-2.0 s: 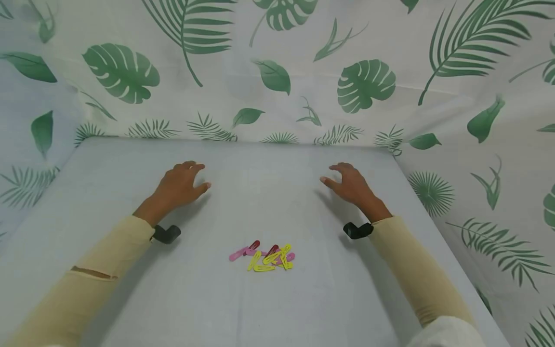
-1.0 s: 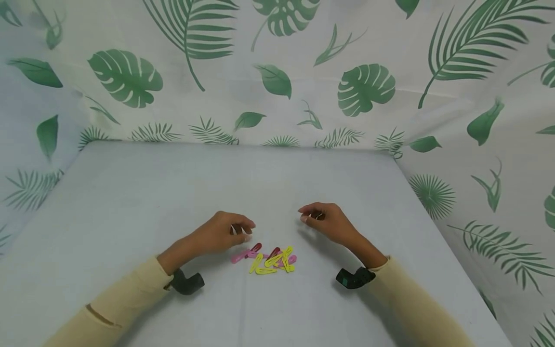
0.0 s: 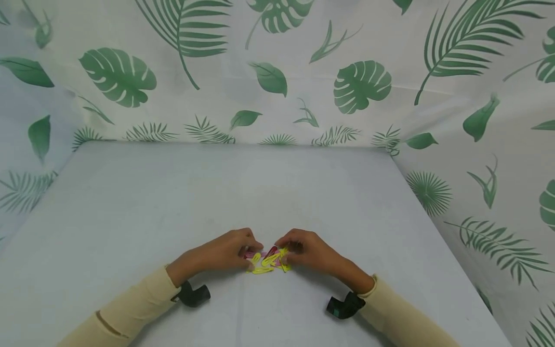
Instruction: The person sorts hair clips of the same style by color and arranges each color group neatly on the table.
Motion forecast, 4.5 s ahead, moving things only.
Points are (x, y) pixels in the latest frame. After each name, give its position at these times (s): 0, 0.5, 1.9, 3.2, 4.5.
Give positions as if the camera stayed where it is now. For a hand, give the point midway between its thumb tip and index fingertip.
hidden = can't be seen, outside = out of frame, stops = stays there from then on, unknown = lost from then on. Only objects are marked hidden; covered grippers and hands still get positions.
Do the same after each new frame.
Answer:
yellow hair clip: (255, 260) (254, 255) (250, 196) (249, 185) (248, 184)
yellow hair clip: (284, 259) (282, 254) (281, 223) (272, 197) (259, 185)
left hand: (268, 258) (265, 254) (262, 192) (260, 182) (260, 182)
right hand: (288, 252) (288, 252) (287, 217) (279, 190) (268, 179)

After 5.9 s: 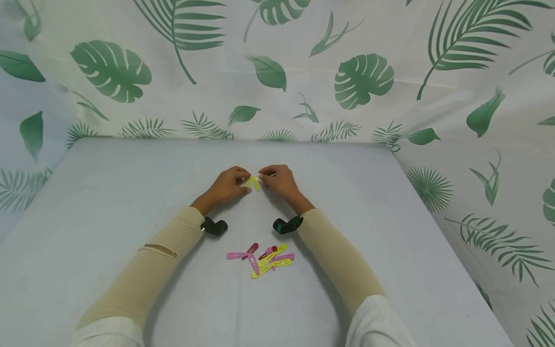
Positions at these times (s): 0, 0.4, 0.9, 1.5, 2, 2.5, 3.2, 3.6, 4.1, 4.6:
yellow hair clip: (266, 260) (266, 260) (266, 260) (266, 260) (266, 260) (263, 262) (260, 255) (260, 241) (265, 223) (267, 206)
right hand: (269, 174) (273, 181) (270, 200) (271, 234) (272, 252) (270, 258) (270, 253) (271, 240) (272, 219) (275, 203)

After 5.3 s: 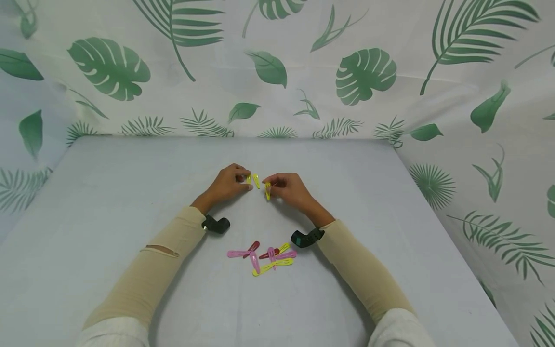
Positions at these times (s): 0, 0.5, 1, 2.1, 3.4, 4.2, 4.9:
yellow hair clip: (268, 191) (267, 183) stops
right hand: (275, 186) (275, 177) (274, 175) (274, 176) (280, 191) (292, 222) (291, 243)

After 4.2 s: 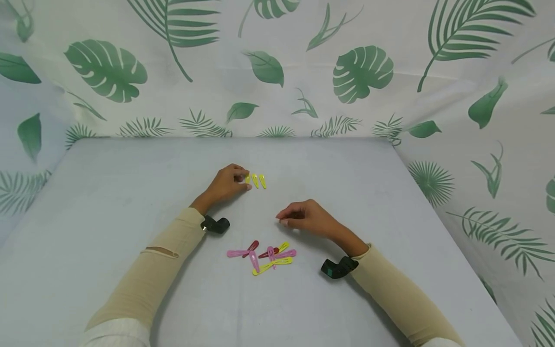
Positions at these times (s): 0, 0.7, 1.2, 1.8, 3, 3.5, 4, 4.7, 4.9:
yellow hair clip: (282, 249) (282, 249) (281, 249) (277, 247) (280, 229) (280, 225) (276, 207) (274, 190) (272, 186)
right hand: (290, 221) (290, 242) (289, 247) (290, 246) (288, 224) (287, 217) (284, 201) (281, 183) (280, 180)

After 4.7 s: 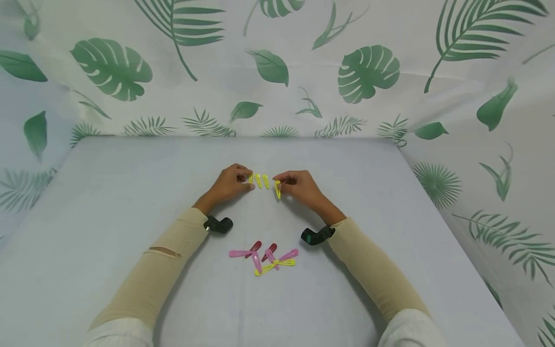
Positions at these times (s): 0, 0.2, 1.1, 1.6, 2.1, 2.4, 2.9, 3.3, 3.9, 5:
right hand: (285, 183) (284, 180) (281, 175) (282, 175) (285, 176) (283, 180) (272, 202) (271, 227) (270, 252) (271, 265)

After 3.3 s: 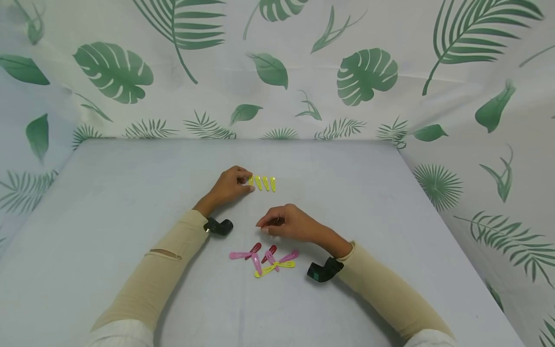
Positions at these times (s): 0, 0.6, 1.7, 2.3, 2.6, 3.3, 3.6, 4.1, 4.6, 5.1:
yellow hair clip: (263, 272) (263, 272) (261, 272) (264, 269) (265, 267) (268, 249) (269, 245) (274, 230) (280, 213) (286, 197)
right hand: (271, 229) (270, 253) (270, 267) (276, 266) (278, 265) (275, 248) (277, 242) (281, 226) (288, 210) (293, 193)

